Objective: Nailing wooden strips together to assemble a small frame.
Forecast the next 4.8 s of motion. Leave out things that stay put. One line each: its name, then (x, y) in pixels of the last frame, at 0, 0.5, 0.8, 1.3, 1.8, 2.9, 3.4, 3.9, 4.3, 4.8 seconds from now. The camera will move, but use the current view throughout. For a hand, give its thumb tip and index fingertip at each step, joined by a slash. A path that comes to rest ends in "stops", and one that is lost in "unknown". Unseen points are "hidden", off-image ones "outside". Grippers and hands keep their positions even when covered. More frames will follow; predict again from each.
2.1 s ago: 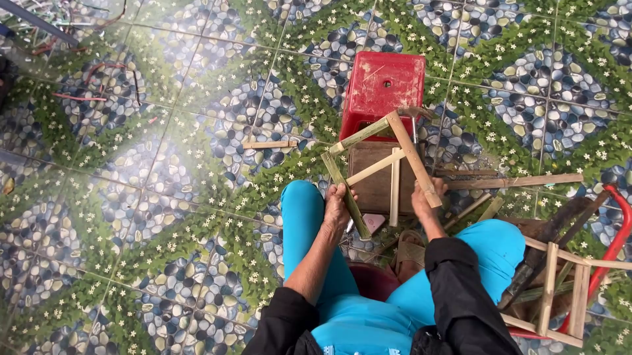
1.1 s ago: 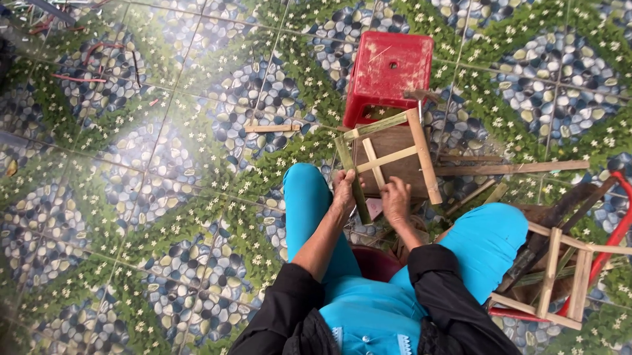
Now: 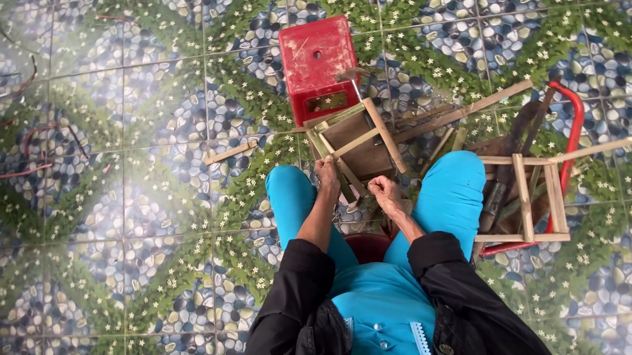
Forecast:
left hand: (325, 153)/(326, 156) (332, 151)/(334, 155) (334, 148)/(334, 152) (337, 149)/(335, 151) (338, 149)/(337, 151) (340, 155)/(337, 152) stops
right hand: (369, 186)/(368, 185) (370, 188)/(371, 186) (367, 192)/(367, 191) (367, 185)/(367, 183) (348, 189)/(348, 187) (350, 187)/(350, 185) (360, 170)/(360, 168) (394, 162)/(396, 160) (395, 166)/(397, 165) (401, 161)/(404, 162)

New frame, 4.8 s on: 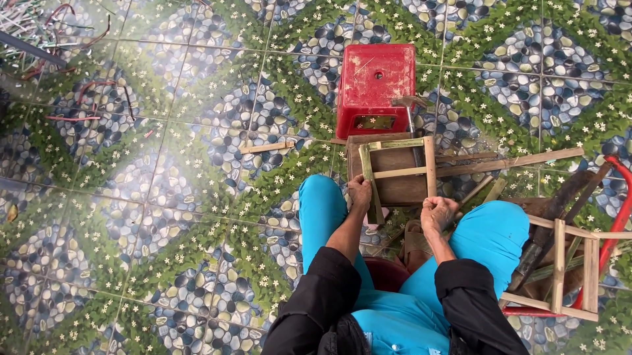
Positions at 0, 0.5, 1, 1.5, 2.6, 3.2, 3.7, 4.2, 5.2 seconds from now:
small wooden frame with green bamboo strips: (400, 173) (399, 176) (394, 180) stops
left hand: (370, 179)/(370, 174) (366, 183)/(366, 178) (364, 187)/(363, 182) (366, 187)/(366, 182) (365, 196)/(367, 191) (364, 197)/(365, 191) (364, 195)/(363, 190) (365, 193)/(362, 190) (364, 188)/(363, 191)
right hand: (427, 198)/(430, 201) (395, 185)/(397, 180) (384, 186)/(385, 183) (372, 181)/(371, 176) (370, 185)/(367, 183) (367, 186)/(366, 185) stops

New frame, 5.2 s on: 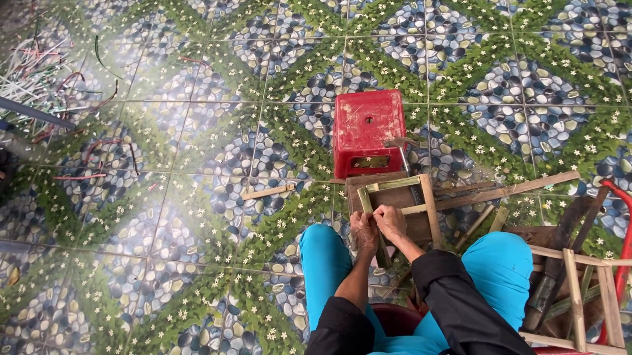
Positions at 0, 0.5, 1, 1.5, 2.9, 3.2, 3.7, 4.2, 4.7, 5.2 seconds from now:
claw hammer with black grip: (407, 168) (407, 168) (406, 164) (408, 160) (469, 167) (453, 201) (417, 248) (416, 253) stops
left hand: (371, 216)/(371, 219) (378, 219)/(377, 222) (380, 226)/(382, 223) (378, 229)/(379, 227) (377, 227)/(379, 228) (378, 224)/(379, 224) (365, 210)/(368, 208) (369, 212)/(371, 209) stops
right hand: (375, 214)/(372, 215) (403, 190)/(404, 184) (402, 170)/(402, 168) (404, 170)/(398, 165) (461, 163)/(470, 157) (444, 198)/(451, 189) (413, 248)/(414, 236) (412, 251)/(413, 241) (413, 255)/(413, 245) (415, 254)/(415, 245)

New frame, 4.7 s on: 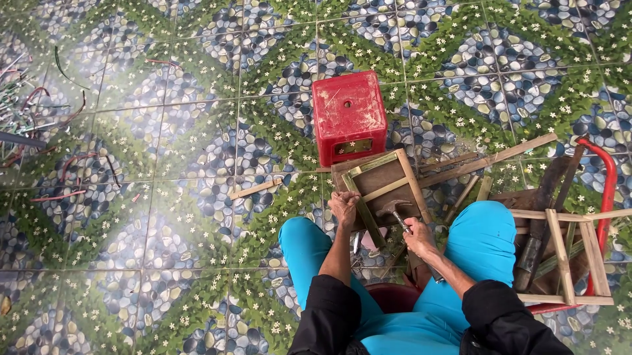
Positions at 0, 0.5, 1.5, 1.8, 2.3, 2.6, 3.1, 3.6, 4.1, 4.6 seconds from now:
left hand: (357, 194)/(357, 192) (362, 193)/(362, 192) (365, 203)/(366, 204) (352, 191)/(351, 187) (359, 195)/(359, 193) (358, 197)/(358, 196) (361, 195)/(362, 193) (361, 197)/(360, 197) (362, 198)/(361, 198) (354, 198)/(354, 195)

